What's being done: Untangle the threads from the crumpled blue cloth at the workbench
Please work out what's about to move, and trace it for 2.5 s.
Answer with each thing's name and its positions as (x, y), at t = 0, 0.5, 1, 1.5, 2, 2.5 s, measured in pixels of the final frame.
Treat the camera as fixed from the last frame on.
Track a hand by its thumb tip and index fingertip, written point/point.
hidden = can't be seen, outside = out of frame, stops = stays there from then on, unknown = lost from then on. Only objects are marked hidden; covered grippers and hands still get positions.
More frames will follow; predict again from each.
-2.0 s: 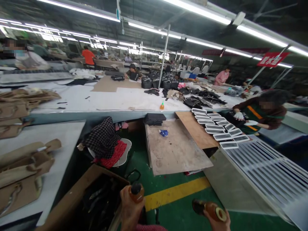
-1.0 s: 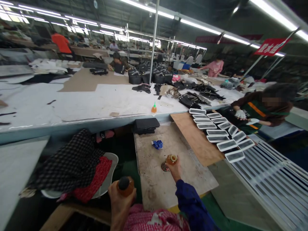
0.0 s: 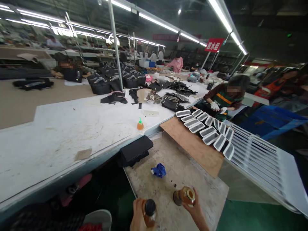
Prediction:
black-capped bottle of amber liquid: (149, 213) (133, 213) (124, 212) (118, 196) (99, 176) (98, 167)
left hand: (150, 217)/(145, 201) (133, 221)/(130, 205) (127, 219)/(121, 205) (120, 198)/(118, 186) (96, 192)/(100, 164) (64, 154)/(64, 152)

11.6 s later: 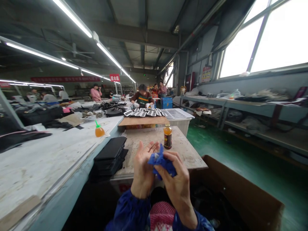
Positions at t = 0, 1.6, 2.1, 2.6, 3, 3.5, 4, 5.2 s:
crumpled blue cloth: (162, 164) (134, 184) (134, 184) (143, 185) (139, 180) (140, 183) (137, 182) (131, 184)
left hand: (142, 141)/(154, 141) (135, 154)/(134, 152) (132, 153)/(129, 152) (127, 154)/(127, 152) (129, 153)/(128, 151) (133, 154)/(133, 153) (129, 155)/(128, 153) (117, 156)/(117, 155)
right hand: (157, 164)/(160, 157) (136, 186)/(133, 174) (137, 188)/(133, 175) (145, 178)/(147, 166) (136, 181)/(144, 160) (136, 182)/(137, 169) (137, 181)/(135, 172) (128, 184)/(130, 169)

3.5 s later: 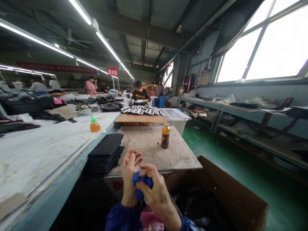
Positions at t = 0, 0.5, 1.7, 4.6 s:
crumpled blue cloth: (142, 184) (138, 183) (131, 184) (134, 193)
left hand: (133, 153)/(133, 152) (129, 153)/(128, 152) (116, 154)/(115, 153) (125, 200)/(130, 148)
right hand: (137, 183)/(139, 169) (139, 182)/(136, 172) (127, 184)/(131, 169) (131, 186)/(136, 177)

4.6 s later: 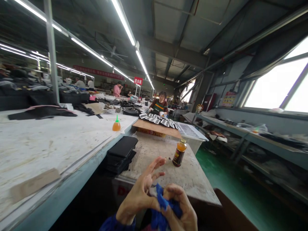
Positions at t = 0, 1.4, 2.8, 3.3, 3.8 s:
crumpled blue cloth: (165, 209) hidden (152, 204) (148, 209) (157, 203)
left hand: (158, 213)/(160, 158) (144, 168)/(143, 163) (154, 200)/(151, 184) (153, 205)/(148, 186) (130, 171)/(131, 168)

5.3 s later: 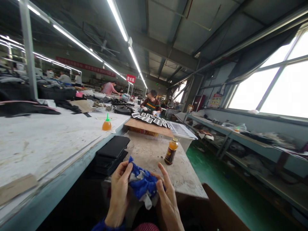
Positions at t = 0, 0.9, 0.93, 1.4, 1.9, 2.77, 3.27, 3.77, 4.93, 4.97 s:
crumpled blue cloth: (143, 184) (154, 187) (154, 187) (154, 184) (150, 179) (141, 184) (118, 187) (111, 189) (167, 213) (165, 212)
left hand: (135, 163)/(132, 165) (145, 168)/(147, 176) (146, 169)/(149, 175) (164, 185)/(159, 170) (155, 188)/(152, 170) (140, 170)/(142, 174) (115, 164)/(113, 164) (108, 167)/(105, 165) (169, 189)/(166, 197) (167, 187)/(163, 195)
right hand: (159, 179)/(159, 165) (168, 176)/(168, 166) (168, 176)/(168, 166) (167, 178)/(166, 166) (167, 178)/(159, 162) (154, 182)/(153, 166) (163, 182)/(156, 171) (199, 181)/(175, 168) (205, 217)/(178, 179) (202, 217)/(177, 179)

